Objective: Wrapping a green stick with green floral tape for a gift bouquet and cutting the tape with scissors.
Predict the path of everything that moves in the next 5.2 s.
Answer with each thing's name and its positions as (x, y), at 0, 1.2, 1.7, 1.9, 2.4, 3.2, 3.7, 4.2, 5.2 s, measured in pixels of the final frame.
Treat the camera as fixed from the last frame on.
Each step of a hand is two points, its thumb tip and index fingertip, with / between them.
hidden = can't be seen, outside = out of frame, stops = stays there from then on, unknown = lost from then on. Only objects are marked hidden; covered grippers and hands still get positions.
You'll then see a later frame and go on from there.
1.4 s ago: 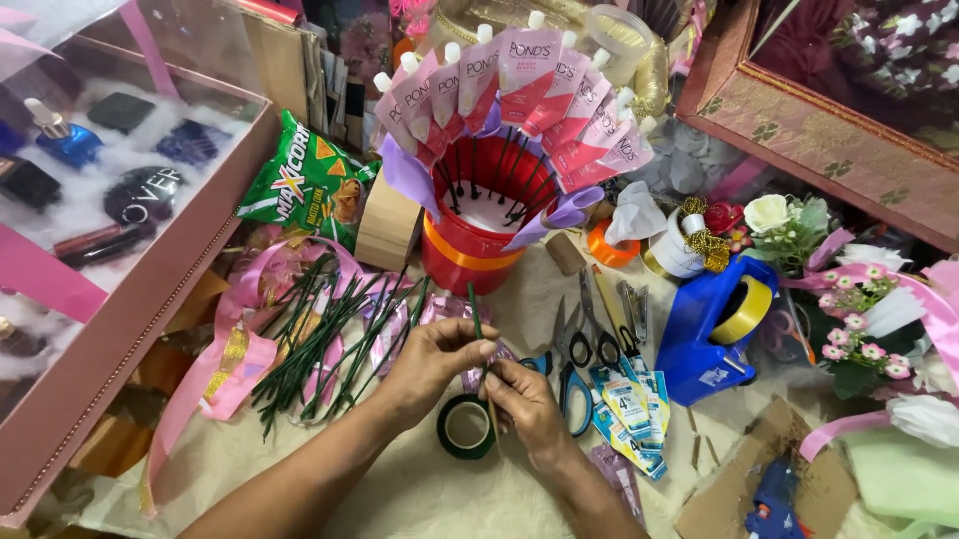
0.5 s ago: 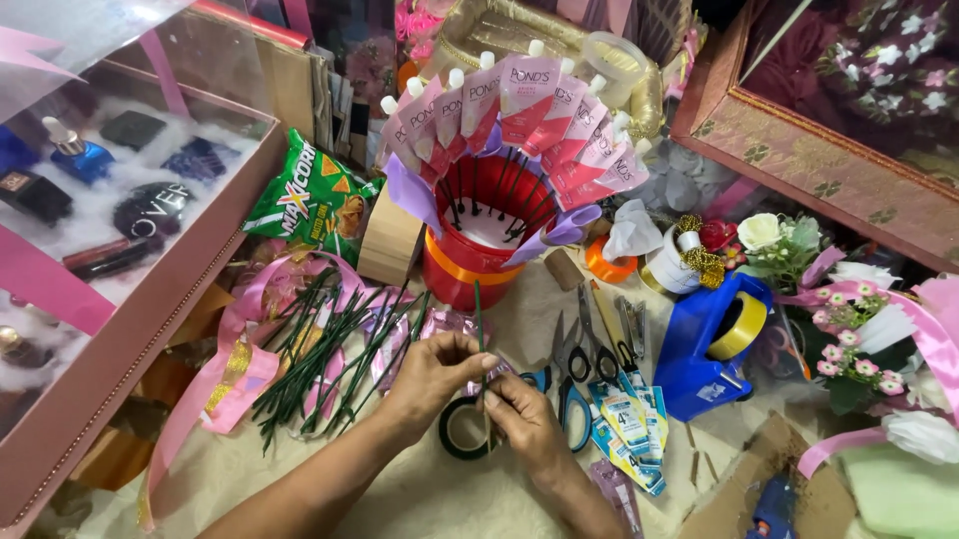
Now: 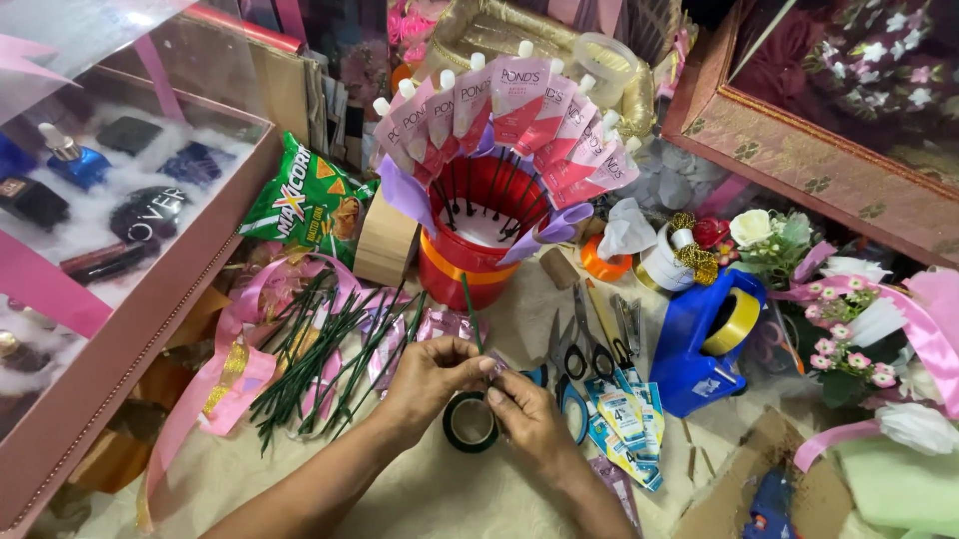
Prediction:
green tape-wrapped stick: (482, 356) (487, 336) (488, 331) (485, 327) (491, 400) (473, 400) (448, 376) (409, 356) (419, 378)
blue-handled scissors: (554, 374) (554, 374) (554, 374) (554, 374) (554, 374) (554, 374) (554, 374) (548, 380) (522, 495)
left hand: (492, 362)/(483, 362) (504, 382)/(504, 362) (506, 383)/(497, 388) (500, 375)/(503, 384) (499, 408)/(515, 393) (494, 421)/(509, 403) (486, 413)/(499, 404) (465, 399)/(475, 392) (483, 399)/(485, 395)
right hand: (490, 391)/(469, 377) (504, 408)/(501, 430) (501, 406)/(482, 409) (501, 410)/(493, 424) (506, 427)/(508, 455) (510, 432)/(509, 462) (510, 427)/(492, 431) (533, 412)/(569, 372) (547, 498)/outside

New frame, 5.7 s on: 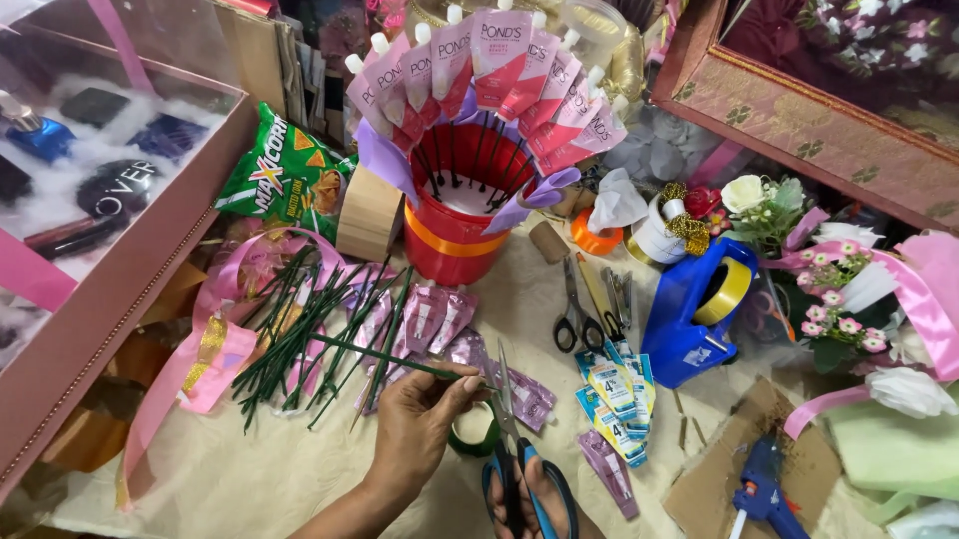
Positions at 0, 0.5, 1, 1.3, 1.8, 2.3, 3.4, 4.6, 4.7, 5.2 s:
green tape-wrapped stick: (402, 361) (399, 365) (382, 330) stops
wooden skewer stick with green tape: hidden hidden hidden hidden hidden (373, 264) hidden (453, 409) (449, 404) (407, 384)
blue-handled scissors: (512, 445) (517, 444) (572, 409) (566, 391) (545, 363) stops
left hand: (475, 380)/(477, 375) (476, 380)/(481, 377) (399, 356)/(415, 360) (391, 378)/(380, 372) (395, 307)/(385, 270) (334, 188)/(341, 179) (381, 396)/(362, 365) (451, 376)/(462, 358) (468, 366)/(467, 378) (443, 343)/(456, 337)
right hand: (532, 454)/(494, 497) (538, 457)/(509, 499) (553, 419)/(562, 434) (544, 407)/(576, 441) (538, 379)/(583, 364) (294, 516)/(293, 464) (396, 399)/(379, 357) (449, 391)/(464, 410) (447, 403)/(452, 411) (524, 406)/(496, 386)

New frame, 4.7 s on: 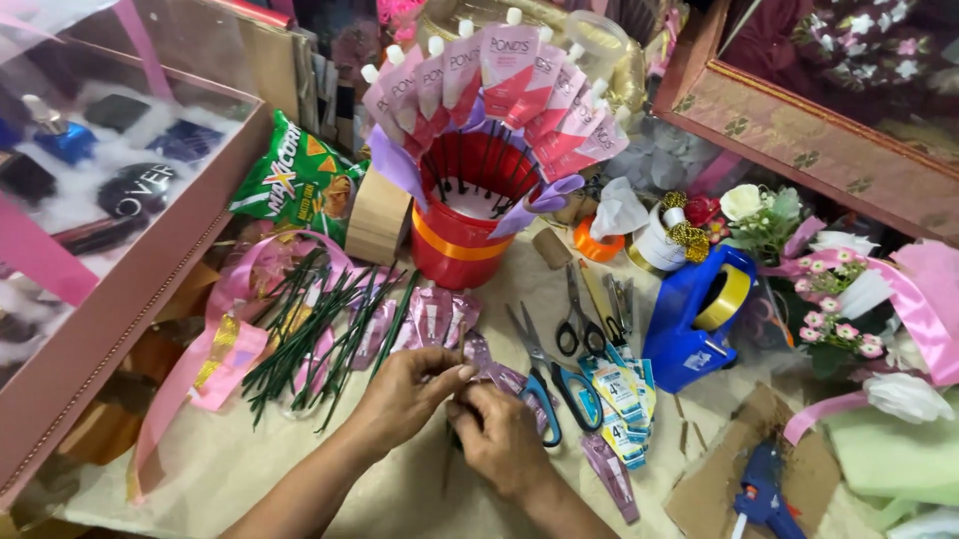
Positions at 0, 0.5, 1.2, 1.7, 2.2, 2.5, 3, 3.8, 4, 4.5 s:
wooden skewer stick with green tape: (454, 407) (413, 388) (424, 412) (419, 415) (416, 415) (441, 396) (439, 396) (415, 412) (410, 421) (421, 429)
green floral tape roll: (462, 433) (462, 433) (473, 413) (474, 405) (469, 435) (483, 422) stops
left hand: (473, 370)/(472, 382) (449, 347)/(461, 342) (459, 406)/(459, 388) (468, 408)/(454, 385) (467, 407)/(456, 394) (499, 391)/(509, 385) (506, 386)/(512, 380) (474, 363)/(472, 388) (458, 408)/(449, 416) (491, 425)/(446, 438)
right hand: (452, 407)/(457, 414) (527, 411)/(500, 391) (487, 439)/(498, 428) (543, 397)/(537, 392) (514, 401)/(509, 397) (513, 404)/(495, 385) (518, 391)/(507, 393) (508, 396)/(503, 405) (503, 404)/(500, 413) (495, 407)/(502, 415)

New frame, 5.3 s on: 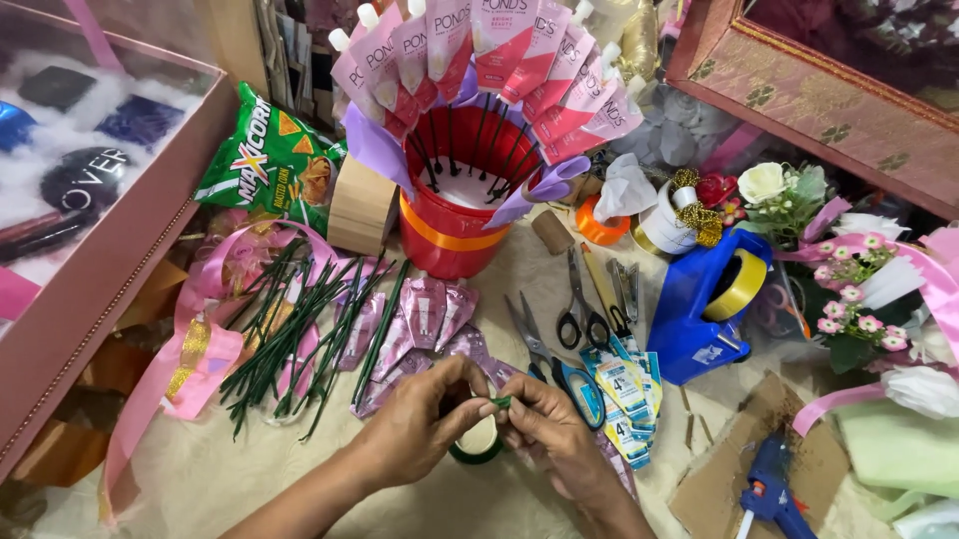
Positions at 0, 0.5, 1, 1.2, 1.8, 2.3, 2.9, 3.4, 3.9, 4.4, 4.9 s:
wooden skewer stick with green tape: (433, 436) (454, 444) (462, 452) (465, 459) (473, 457) (478, 441) (465, 431) (462, 425) (473, 435) (483, 441) (489, 442)
left hand: (492, 403)/(479, 404) (513, 414)/(509, 415) (505, 402)/(504, 436) (520, 419)/(502, 412) (524, 422)/(506, 407) (515, 420)/(498, 413) (496, 390)/(488, 408) (487, 386)/(478, 401) (487, 389)/(500, 415) (503, 405)/(511, 416) (511, 375)/(493, 389)
right hand: (506, 404)/(502, 413) (523, 401)/(521, 399) (514, 402)/(506, 405) (521, 391)/(516, 401) (521, 384)/(520, 389) (516, 382)/(518, 394) (513, 384)/(512, 373) (506, 381)/(504, 389) (509, 385)/(493, 385) (506, 389)/(497, 392) (496, 392)/(487, 403)

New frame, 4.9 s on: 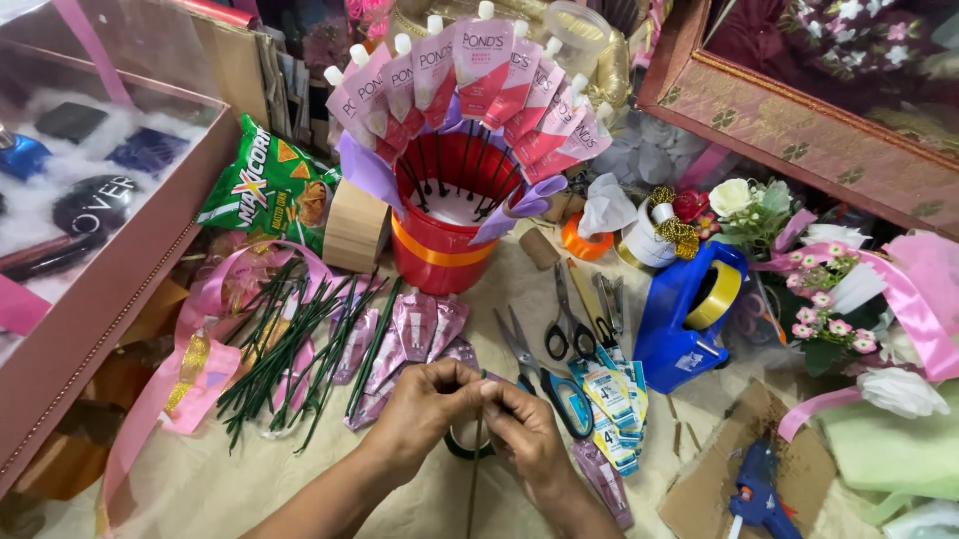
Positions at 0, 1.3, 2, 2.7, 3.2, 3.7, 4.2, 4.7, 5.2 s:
wooden skewer stick with green tape: (477, 452) (482, 445) (482, 425) (475, 413) (471, 393) (462, 379) (455, 362) (455, 380) (450, 386)
left hand: (497, 385)/(479, 399) (488, 372)/(478, 384) (489, 376)/(480, 370) (470, 354)/(479, 363) (469, 352)/(486, 362) (459, 351)/(451, 347) (470, 351)/(448, 359) (454, 337)/(471, 350) (468, 352)/(450, 364)
right hand: (483, 403)/(475, 414) (480, 411)/(465, 411) (480, 404)/(463, 418) (474, 414)/(458, 434) (477, 415)/(460, 433) (473, 412)/(458, 433) (471, 402)/(466, 388) (469, 406)/(468, 405) (476, 400)/(470, 396)

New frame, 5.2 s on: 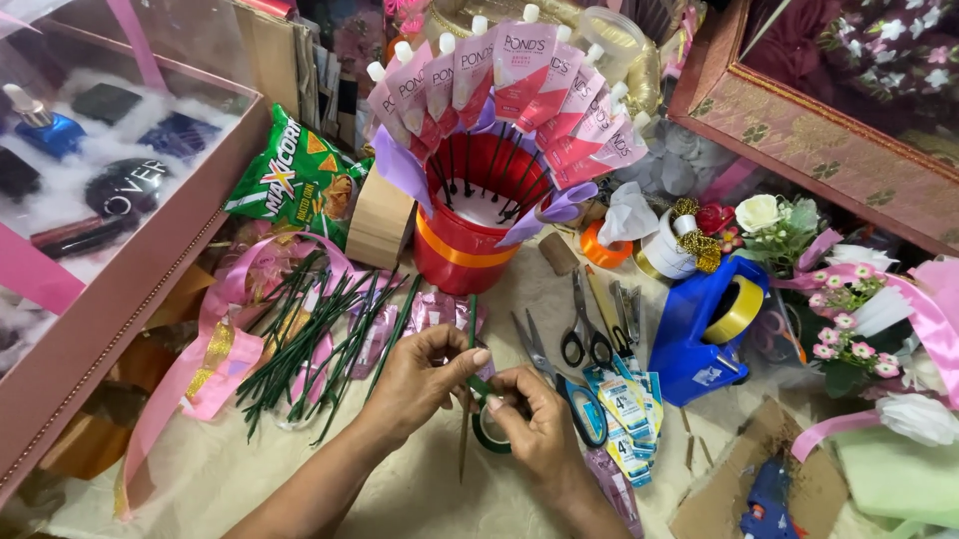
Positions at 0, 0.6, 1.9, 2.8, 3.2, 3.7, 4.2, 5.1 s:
wooden skewer stick with green tape: (468, 386) (485, 408) (480, 398) (481, 390) (481, 375) (490, 366) (489, 354) (511, 286)
left hand: (488, 353)/(469, 365) (485, 362)/(498, 383) (491, 367)/(483, 367) (491, 372)/(493, 360) (479, 357)/(480, 346) (491, 361)/(499, 347) (495, 366)/(500, 349) (517, 287)/(522, 276)
right hand: (493, 402)/(487, 397) (491, 403)/(484, 413) (481, 410)/(472, 428) (485, 404)/(478, 425) (488, 401)/(476, 406) (492, 395)/(486, 407) (496, 400)/(497, 419) (510, 346)/(488, 328)

